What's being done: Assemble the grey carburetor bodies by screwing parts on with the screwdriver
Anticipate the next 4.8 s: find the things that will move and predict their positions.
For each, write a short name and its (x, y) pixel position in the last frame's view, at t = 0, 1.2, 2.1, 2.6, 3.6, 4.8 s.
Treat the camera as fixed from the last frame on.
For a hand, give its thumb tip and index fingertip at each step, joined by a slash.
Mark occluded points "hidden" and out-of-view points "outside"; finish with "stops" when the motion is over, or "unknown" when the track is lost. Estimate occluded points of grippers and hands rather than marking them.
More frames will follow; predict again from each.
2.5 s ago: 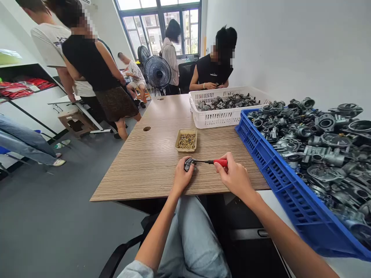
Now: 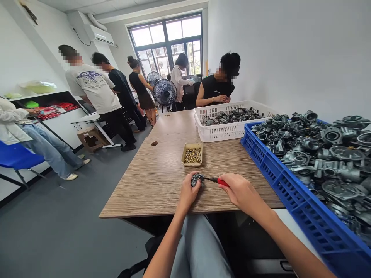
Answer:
red-handled screwdriver: (219, 181) (222, 182) (224, 186) (222, 182) (221, 181) (229, 174)
right hand: (221, 183)/(222, 186) (221, 178)/(223, 188) (221, 179)/(226, 193) (219, 182)/(228, 190) (220, 182)/(228, 190) (229, 177)/(232, 182)

